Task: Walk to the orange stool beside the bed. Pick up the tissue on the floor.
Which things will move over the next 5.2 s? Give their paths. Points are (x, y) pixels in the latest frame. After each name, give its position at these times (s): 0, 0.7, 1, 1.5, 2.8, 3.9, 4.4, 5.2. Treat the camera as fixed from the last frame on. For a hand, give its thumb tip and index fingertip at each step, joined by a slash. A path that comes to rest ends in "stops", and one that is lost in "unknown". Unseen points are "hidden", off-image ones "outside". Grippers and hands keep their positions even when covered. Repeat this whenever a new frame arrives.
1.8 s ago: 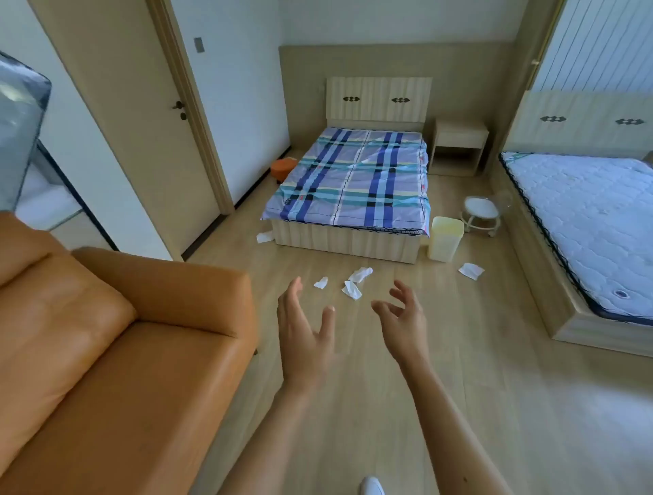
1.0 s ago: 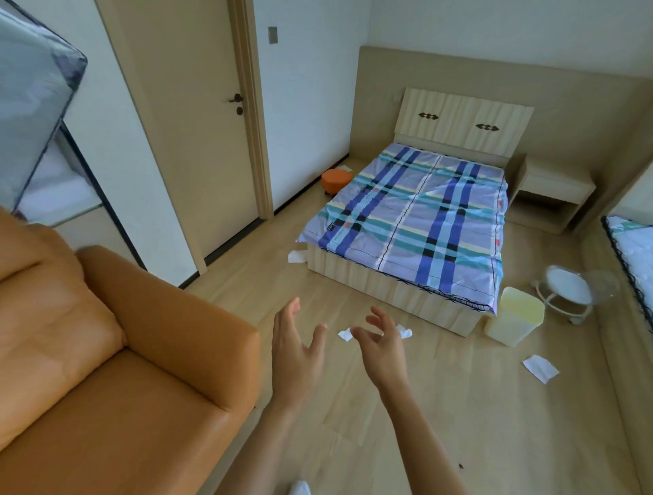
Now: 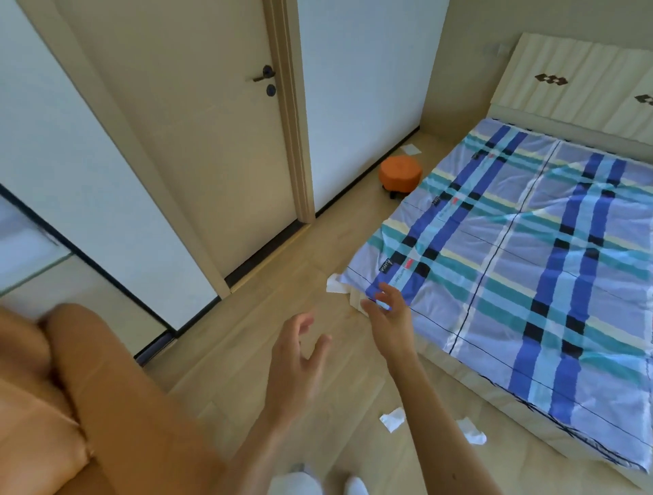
flat square white tissue: (411, 149) (411, 149) (411, 149) (411, 149) (411, 149) (411, 149) (411, 149) (420, 125)
small folded white tissue: hidden hidden (402, 164) (402, 164) (402, 164) (402, 164) (402, 164) (418, 127)
left hand: (327, 334)/(319, 316) (294, 159)/(295, 157) (308, 131)/(309, 129) (336, 87)/(337, 86) (415, 56)/(413, 58) (412, 136)/(412, 135) (400, 168)/(403, 168) (419, 123)/(418, 124)
right hand: (364, 300)/(378, 283) (313, 174)/(324, 171) (322, 142)/(332, 143) (347, 108)/(356, 110) (420, 64)/(425, 69) (422, 125)/(425, 122) (411, 150)/(412, 146) (421, 127)/(421, 127)

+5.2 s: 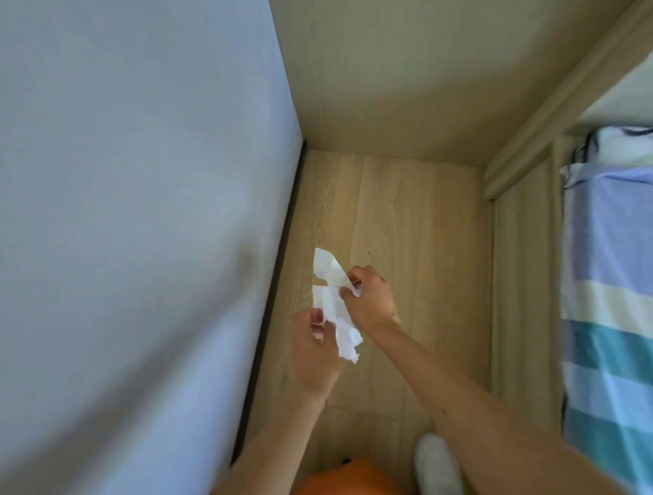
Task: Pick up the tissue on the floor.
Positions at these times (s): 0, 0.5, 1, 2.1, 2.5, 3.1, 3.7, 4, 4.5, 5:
flat square white tissue: (333, 270) hidden hidden hidden hidden outside outside hidden hidden hidden

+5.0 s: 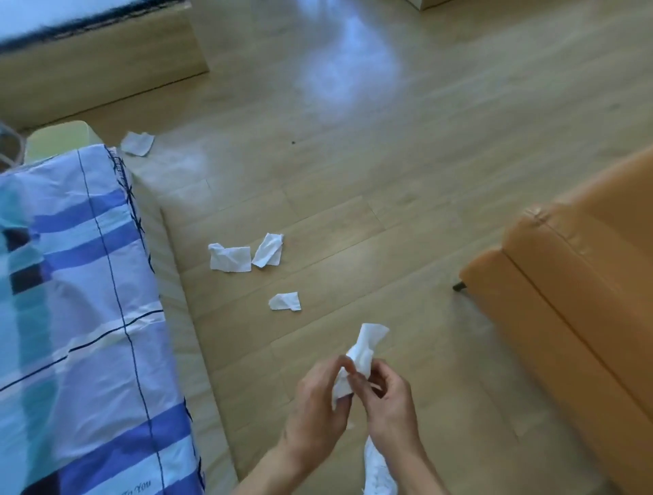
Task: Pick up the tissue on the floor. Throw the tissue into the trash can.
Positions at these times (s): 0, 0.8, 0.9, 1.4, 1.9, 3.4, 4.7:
flat square white tissue: (359, 357) (209, 217) (211, 223) (234, 258) (233, 263) (68, 55) (20, 89)
small crumpled white tissue: (285, 302) (285, 302) (285, 302) (285, 302) (269, 257) hidden hidden
squarish white tissue: (137, 144) (137, 144) (137, 144) (137, 144) (137, 144) (137, 144) (54, 116)
left hand: (347, 390)/(356, 373) (208, 231)/(205, 221) (209, 235)/(207, 227) (229, 268)/(234, 261) (226, 272)/(231, 265) (74, 53)/(74, 59) (19, 84)/(23, 94)
right hand: (346, 369)/(345, 371) (251, 248)/(259, 242) (255, 261)/(263, 256) (260, 305)/(272, 302) (257, 255)/(262, 253) (59, 38)/(64, 52) (27, 79)/(24, 80)

